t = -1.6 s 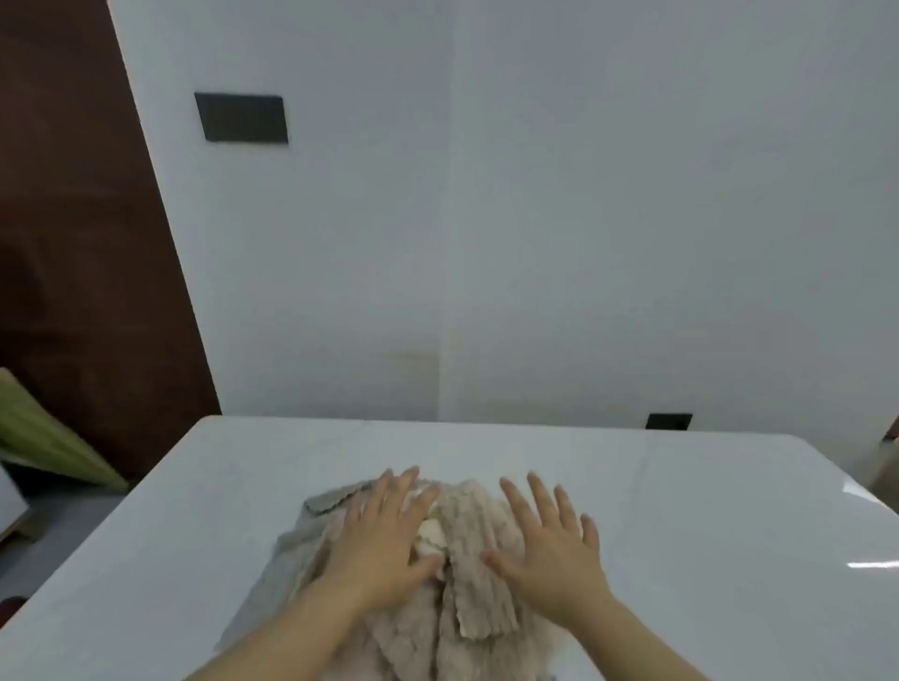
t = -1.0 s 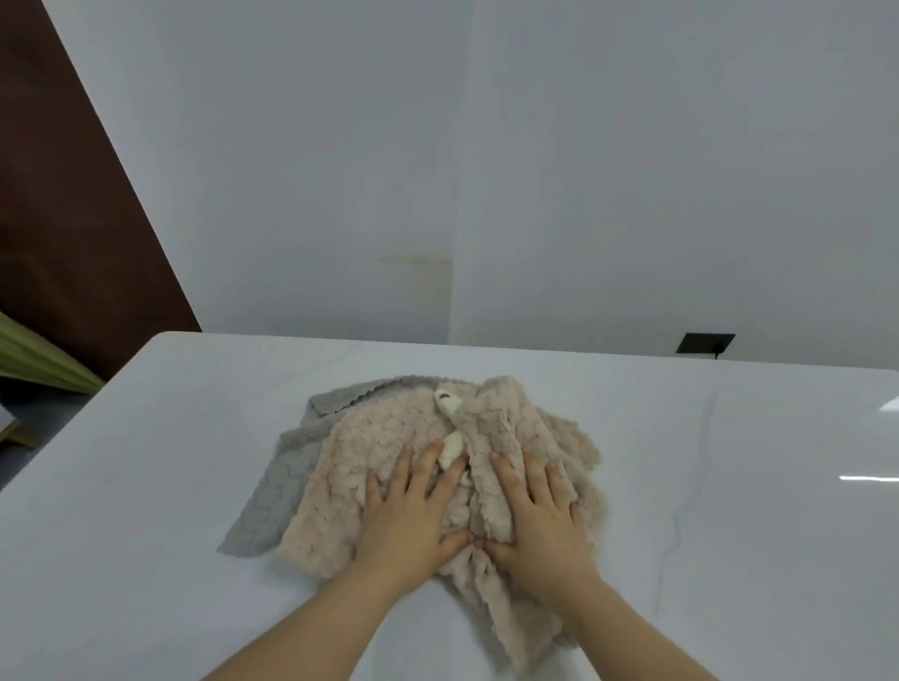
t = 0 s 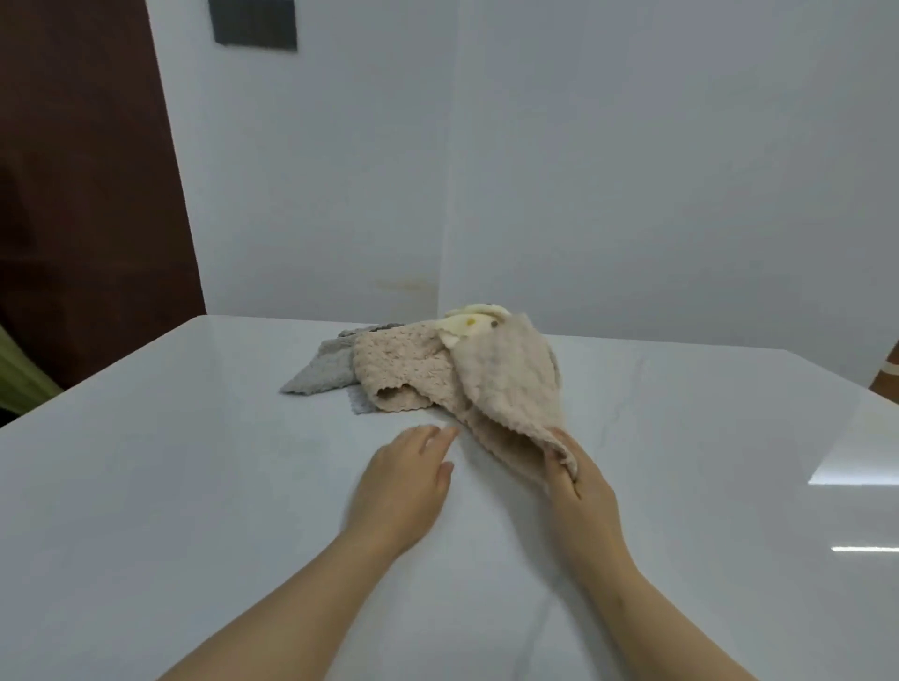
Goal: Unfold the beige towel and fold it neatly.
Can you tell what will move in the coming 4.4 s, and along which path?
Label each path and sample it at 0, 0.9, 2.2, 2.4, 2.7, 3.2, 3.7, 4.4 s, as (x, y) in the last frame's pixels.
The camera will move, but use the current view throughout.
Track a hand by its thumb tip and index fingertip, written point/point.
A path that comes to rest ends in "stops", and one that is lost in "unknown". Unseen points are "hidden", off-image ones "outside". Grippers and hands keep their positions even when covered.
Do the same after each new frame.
beige textured towel: (508, 393) (531, 434) (505, 450) (452, 488) (454, 501) (444, 505) (463, 551) (457, 551)
left hand: (449, 454)/(455, 426) (466, 438)/(469, 454) (455, 423)/(473, 424) (408, 445)/(399, 440) (412, 461)/(436, 444) (390, 453)/(399, 443) (363, 454)/(365, 435) (377, 450)/(390, 440)
right hand: (544, 437)/(520, 428) (559, 434)/(547, 459) (572, 447)/(526, 439) (579, 449)/(577, 443) (501, 461)/(498, 439) (497, 449)/(496, 478) (579, 477)/(613, 511) (537, 465)/(532, 458)

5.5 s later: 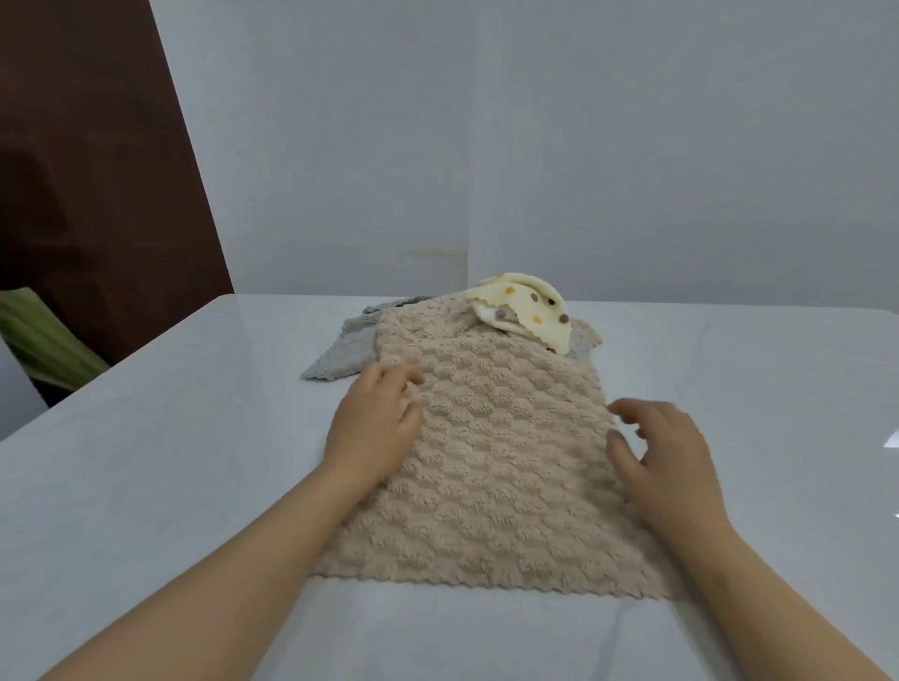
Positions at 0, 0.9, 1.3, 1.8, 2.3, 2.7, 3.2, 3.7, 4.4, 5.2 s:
beige textured towel: (499, 470) (495, 449) (500, 448) (498, 509) (496, 554) (498, 526) (494, 521) (494, 521) (495, 514) (510, 507)
left hand: (417, 392)/(426, 376) (394, 540)/(419, 531) (361, 474)/(377, 485) (349, 459)/(349, 484) (372, 471)/(368, 479) (356, 433)/(362, 442) (375, 436)/(364, 438) (375, 440)/(376, 442) (364, 425)/(365, 428) (395, 462)/(400, 430)
right hand: (613, 433)/(604, 409) (604, 542)/(571, 504) (645, 516)/(627, 512) (656, 496)/(702, 537) (633, 512)/(672, 551) (658, 462)/(684, 496) (626, 461)/(629, 479) (589, 468)/(600, 471) (601, 450)/(620, 452) (627, 448)/(642, 416)

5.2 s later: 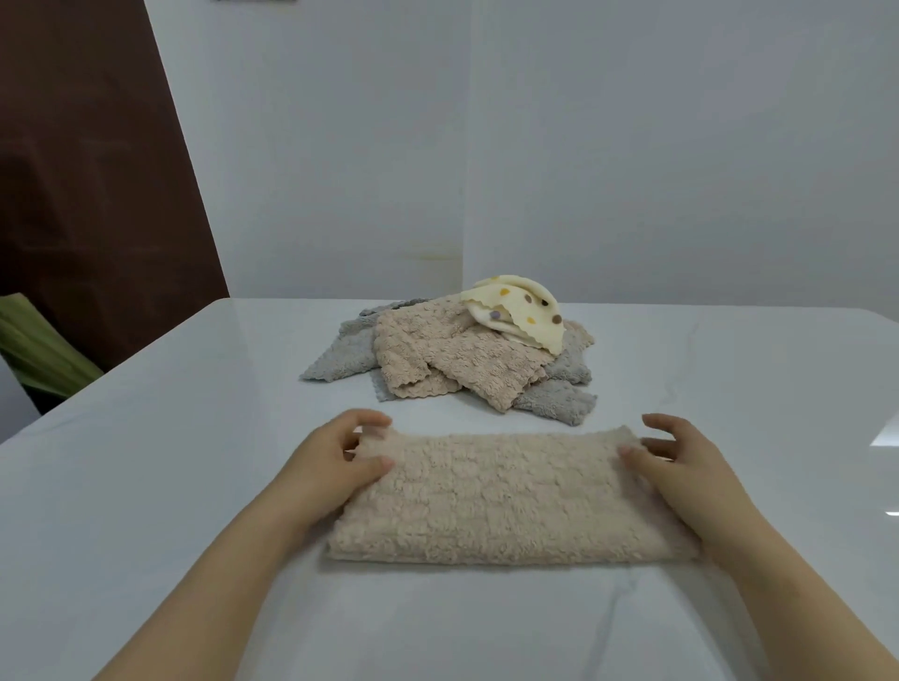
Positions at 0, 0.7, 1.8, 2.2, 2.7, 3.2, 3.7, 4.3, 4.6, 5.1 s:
beige textured towel: (506, 498) (510, 484) (532, 484) (501, 486) (444, 481) (439, 483) (442, 486) (453, 487) (454, 491) (463, 484)
left hand: (394, 457)/(399, 426) (506, 482)/(497, 423) (499, 473)/(487, 413) (468, 470)/(457, 421) (391, 413)/(420, 402) (394, 419)/(414, 419) (410, 458)/(404, 415) (446, 480)/(444, 430) (447, 481)/(445, 433) (452, 482)/(403, 414)
right hand: (617, 441)/(631, 410) (615, 473)/(611, 420) (638, 448)/(645, 457) (569, 397)/(580, 400) (430, 458)/(431, 441) (452, 451)/(443, 452) (467, 462)/(464, 450) (469, 471)/(471, 425) (471, 473)/(472, 432) (494, 464)/(522, 448)

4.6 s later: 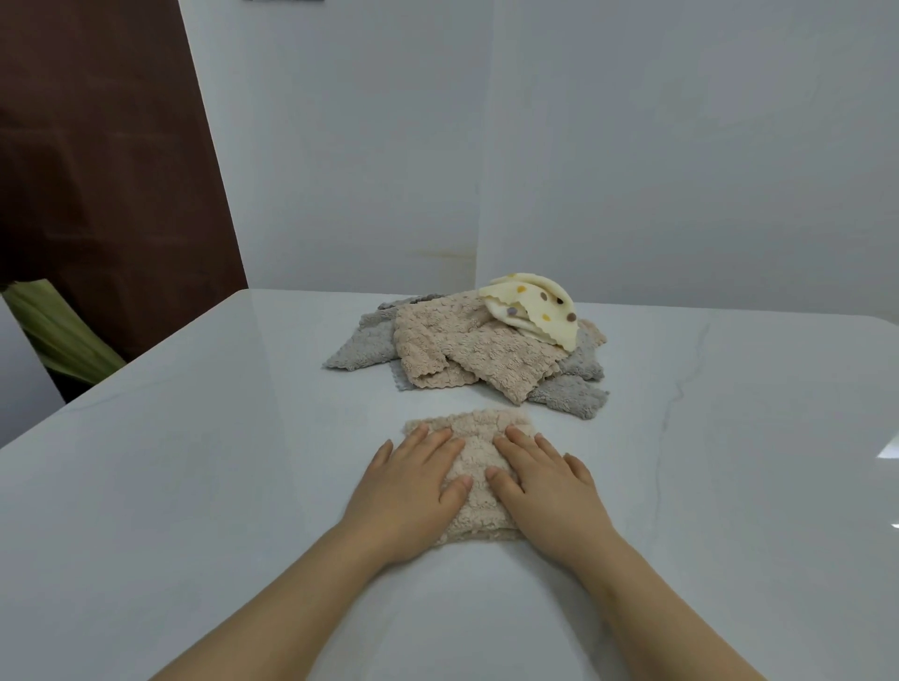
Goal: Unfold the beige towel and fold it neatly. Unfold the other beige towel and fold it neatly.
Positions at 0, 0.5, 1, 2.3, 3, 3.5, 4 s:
beige textured towel: (475, 475) (483, 470) (475, 469) (240, 415) (140, 385) (149, 391) (138, 392)
left hand: (467, 466)/(464, 422) (474, 466)/(425, 403) (463, 461)/(411, 456) (185, 387)/(192, 386) (83, 368)/(94, 358) (82, 379)/(97, 354) (283, 338)/(299, 337)
right hand: (490, 459)/(490, 422) (512, 452)/(538, 438) (504, 450)/(538, 474) (263, 414)/(272, 413) (155, 387)/(163, 381) (174, 391)/(197, 377) (354, 372)/(357, 361)

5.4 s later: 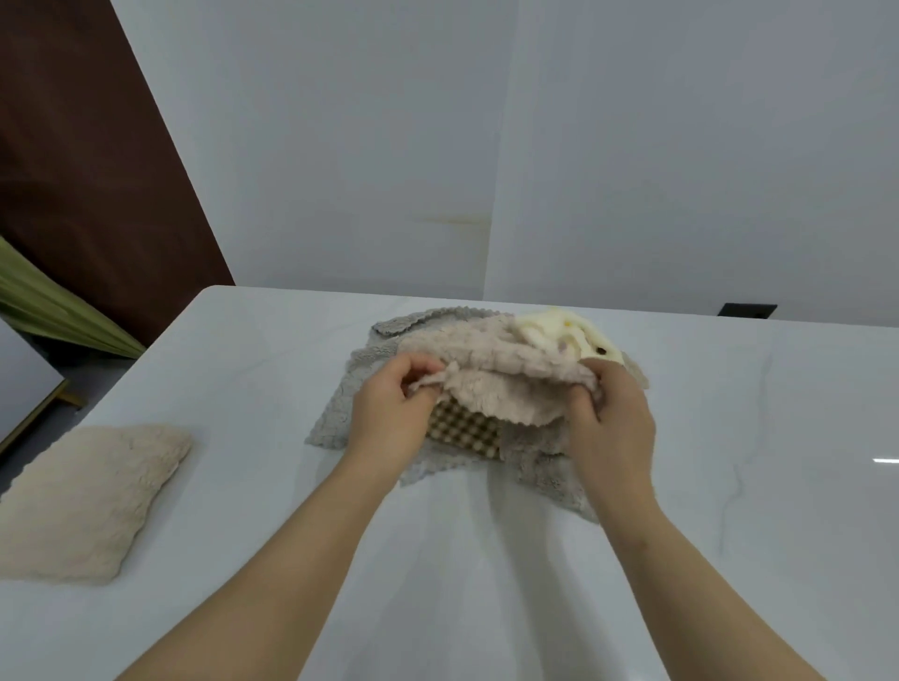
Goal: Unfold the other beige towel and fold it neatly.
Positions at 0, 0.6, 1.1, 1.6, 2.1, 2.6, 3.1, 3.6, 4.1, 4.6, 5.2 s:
beige textured towel: (499, 368) (521, 670) outside (508, 667) (496, 592) (498, 654) outside (486, 672) outside outside outside
left hand: (433, 384)/(449, 370) (412, 623)/(412, 634) (462, 677)/(460, 671) (462, 578)/(475, 547) (402, 506)/(405, 456) (422, 625)/(436, 580) outside/(441, 664) outside (326, 678)/outside (324, 680)/outside (352, 577)/(345, 608)
right hand: (581, 381)/(568, 360) outside outside (583, 612)/(551, 575) (551, 505)/(549, 447) (582, 626)/(565, 614) outside outside outside outside (633, 632)/(636, 643)

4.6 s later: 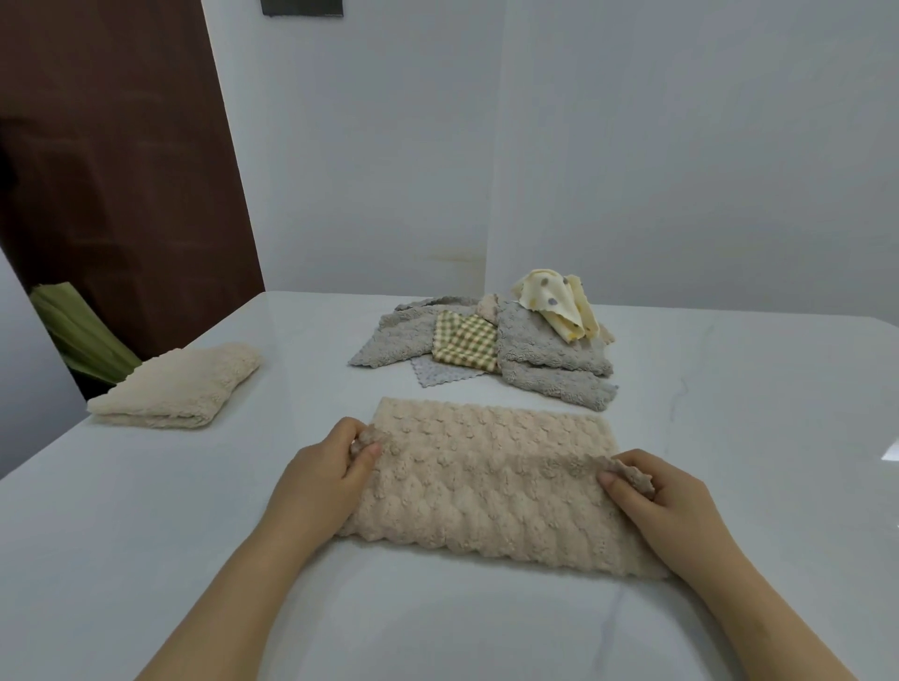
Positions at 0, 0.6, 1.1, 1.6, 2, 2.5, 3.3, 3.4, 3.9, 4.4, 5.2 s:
beige textured towel: (492, 484) (497, 473) (497, 478) (496, 469) (494, 463) (499, 436) (504, 479) (505, 465) (512, 465) (518, 463) (447, 463)
left hand: (376, 439)/(370, 450) (393, 392)/(388, 409) (391, 405)/(383, 407) (391, 397)/(395, 398) (385, 395)/(379, 387) (373, 364)/(363, 363) (397, 429)/(413, 412) (396, 427)/(408, 408) (512, 476)/(511, 430) (529, 471)/(518, 422) (399, 385)/(408, 388)
right hand: (599, 475)/(599, 488) (594, 421)/(599, 434) (581, 432)/(589, 427) (585, 426)/(590, 425) (595, 431)/(598, 423) (625, 396)/(628, 394) (604, 463)/(601, 411) (616, 442)/(609, 400) (605, 443)/(635, 460) (620, 436)/(623, 442) (432, 404)/(434, 386)

